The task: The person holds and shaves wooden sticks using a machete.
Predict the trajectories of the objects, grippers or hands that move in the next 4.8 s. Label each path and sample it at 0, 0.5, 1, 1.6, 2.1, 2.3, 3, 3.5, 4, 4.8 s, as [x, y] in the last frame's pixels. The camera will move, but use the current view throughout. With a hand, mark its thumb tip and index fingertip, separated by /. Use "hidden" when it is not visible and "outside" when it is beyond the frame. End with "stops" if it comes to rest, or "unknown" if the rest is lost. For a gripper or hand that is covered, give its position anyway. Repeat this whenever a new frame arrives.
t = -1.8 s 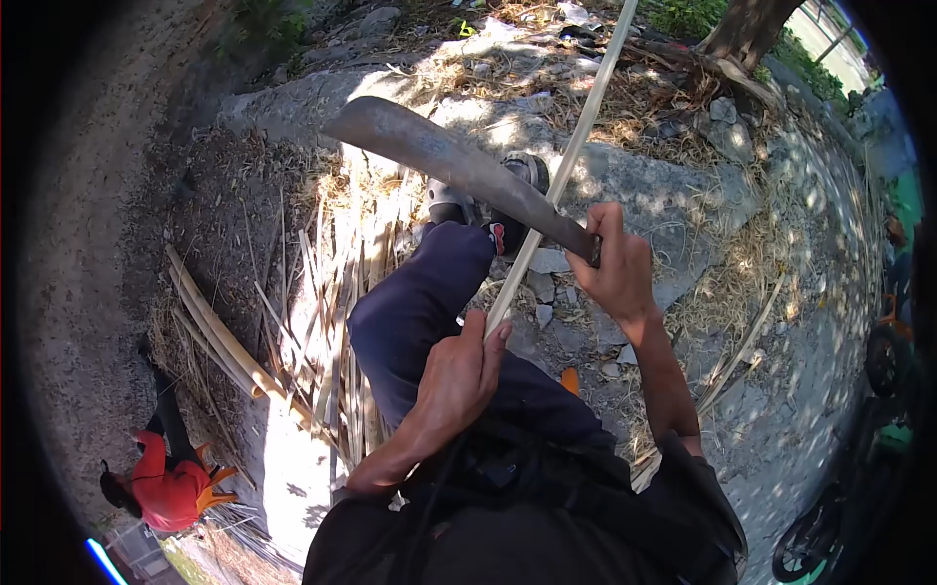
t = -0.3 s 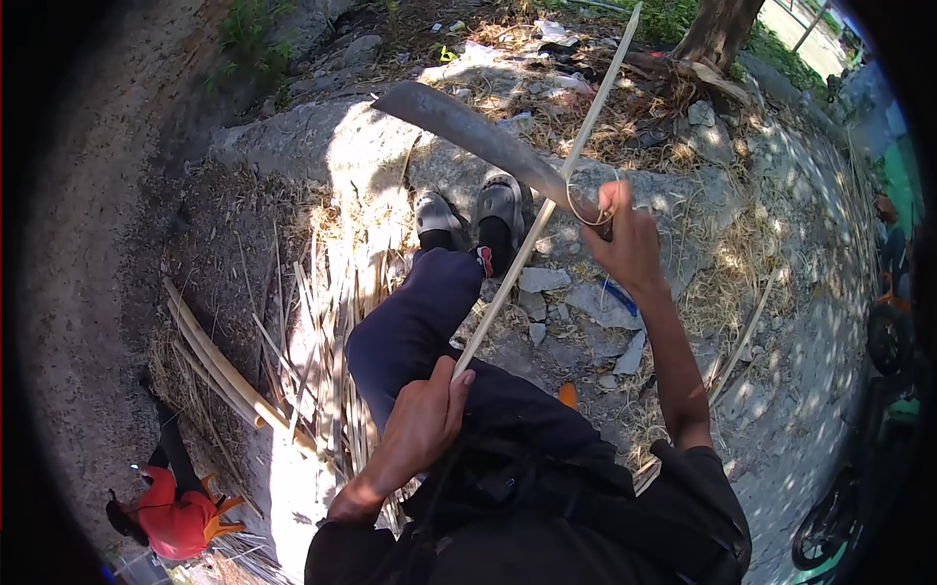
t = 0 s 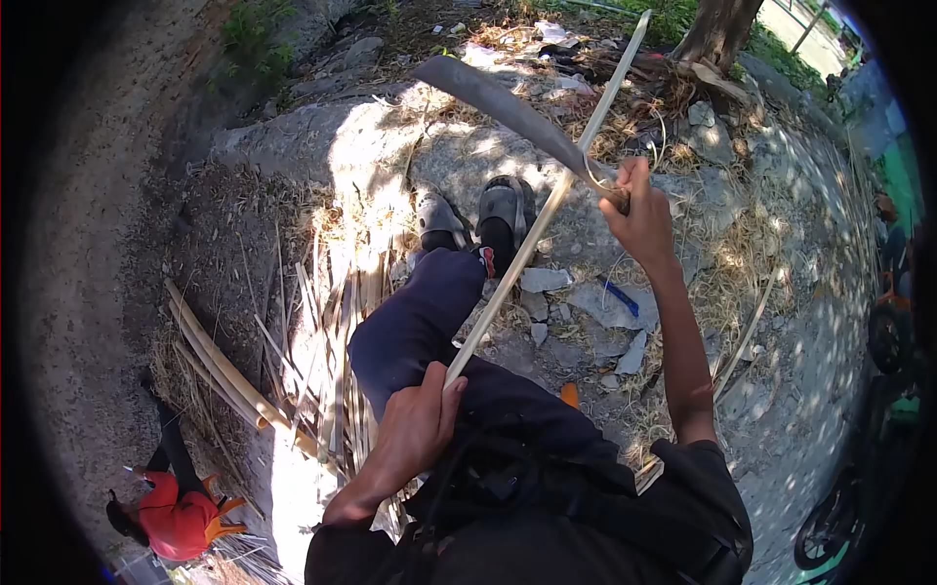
machete: [530, 126] [584, 103] [681, 148] [598, 278] [586, 285] [592, 291] [499, 194] [484, 235] [455, 302] [493, 208]
long flat bamboo strip: [542, 219] [540, 239] [503, 296] [468, 220] [515, 196] [525, 190] [558, 203] stops
left hand: [461, 380]/[442, 388] [440, 396]/[426, 402] [373, 452]/[364, 458] [389, 344]/[411, 390] [486, 340]/[474, 349] [484, 335]/[475, 352] [494, 320]/[489, 361] [480, 345]/[480, 350] [496, 341]/[499, 334] [492, 358]/[486, 360]
right hand: [598, 202]/[624, 178] [625, 173]/[649, 154] [685, 189]/[700, 187] [593, 299]/[614, 290] [590, 321]/[604, 313] [596, 323]/[608, 322] [581, 266]/[600, 258] [574, 271]/[600, 253] [536, 342]/[567, 305] [569, 278]/[598, 260]

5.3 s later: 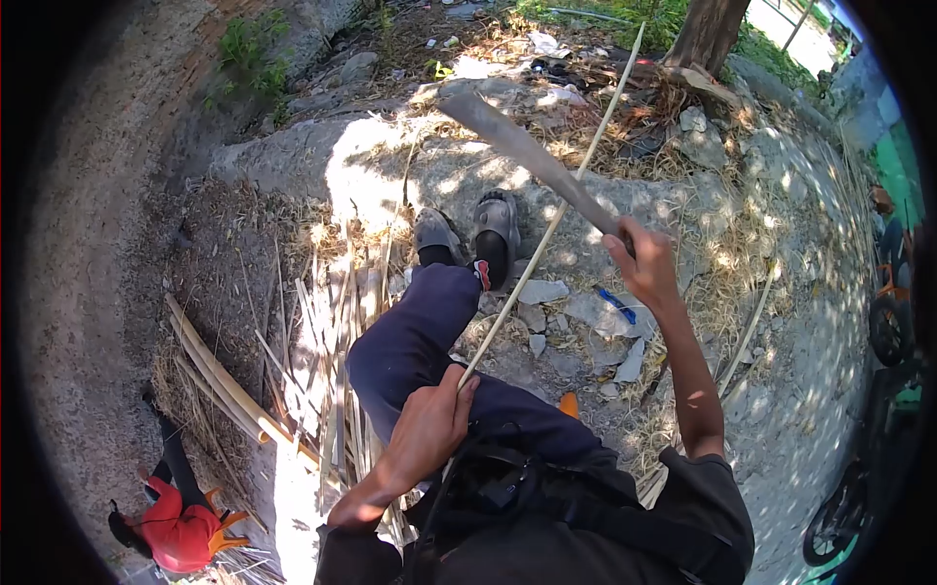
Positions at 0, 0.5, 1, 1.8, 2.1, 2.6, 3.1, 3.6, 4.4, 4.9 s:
machete: [540, 164] [496, 212] [470, 276] [511, 201] [562, 150] [591, 145] [544, 181] [537, 175] [509, 177] [566, 110]
long flat bamboo strip: [549, 234] [552, 227] [552, 217] [541, 238] [537, 250] [538, 267] [535, 266] [525, 270] [524, 260] [513, 258]
left hand: [473, 383]/[462, 389] [479, 374]/[470, 378] [481, 372]/[468, 370] [466, 385]/[452, 384] [448, 402]/[437, 403] [439, 413]/[431, 417] [443, 411]/[436, 418] [440, 404]/[429, 435] [455, 375]/[445, 411] [447, 382]/[437, 418]
right hand: [599, 240]/[616, 237] [568, 282]/[597, 268] [544, 322]/[575, 298] [581, 264]/[604, 255] [604, 228]/[624, 228] [622, 214]/[638, 226] [592, 253]/[610, 255] [587, 255]/[606, 258] [561, 269]/[580, 262] [593, 177]/[599, 191]

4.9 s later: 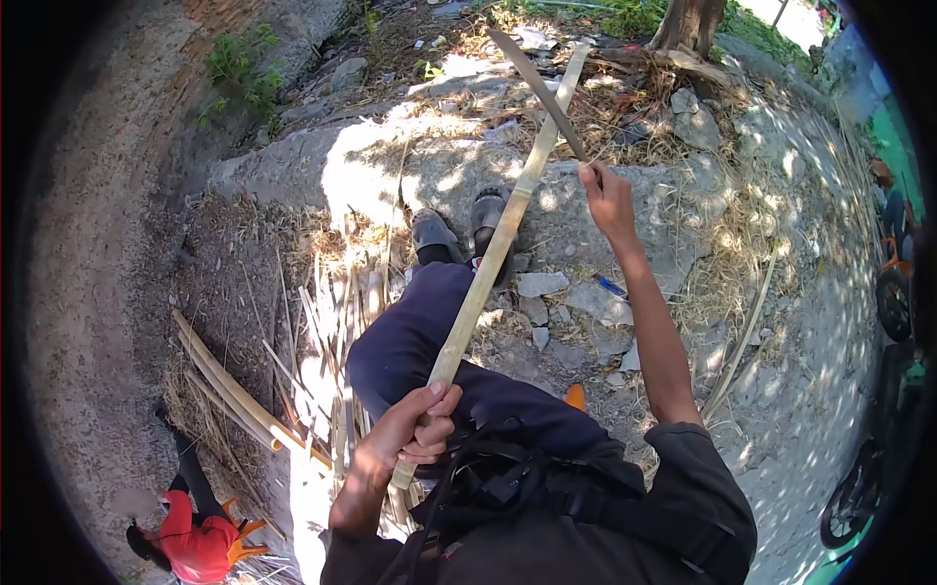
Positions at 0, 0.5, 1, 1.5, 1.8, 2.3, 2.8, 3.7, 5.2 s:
machete: [546, 99] [578, 131] [432, 336] [433, 297] [425, 352] [453, 242] [635, 205] [571, 290] [519, 298]
long flat bamboo strip: [496, 252] [485, 219] [523, 224] [523, 208] [521, 209] [512, 226] [464, 254] [498, 176] [394, 242]
left hand: [438, 379]/[430, 415] [414, 381]/[410, 397] [440, 395]/[417, 392] [444, 397]/[426, 393] [449, 385]/[435, 387] [441, 395]/[426, 401] [418, 402]/[413, 411] [486, 280]/[495, 287] [419, 269]/[426, 265]
right hand: [579, 164]/[587, 178] [593, 196]/[589, 223] [507, 358]/[534, 319] [510, 334]/[543, 293] [502, 356]/[533, 308] [534, 300]/[563, 265] [624, 191]/[623, 220] [576, 327]/[587, 323] [489, 365]/[493, 363]

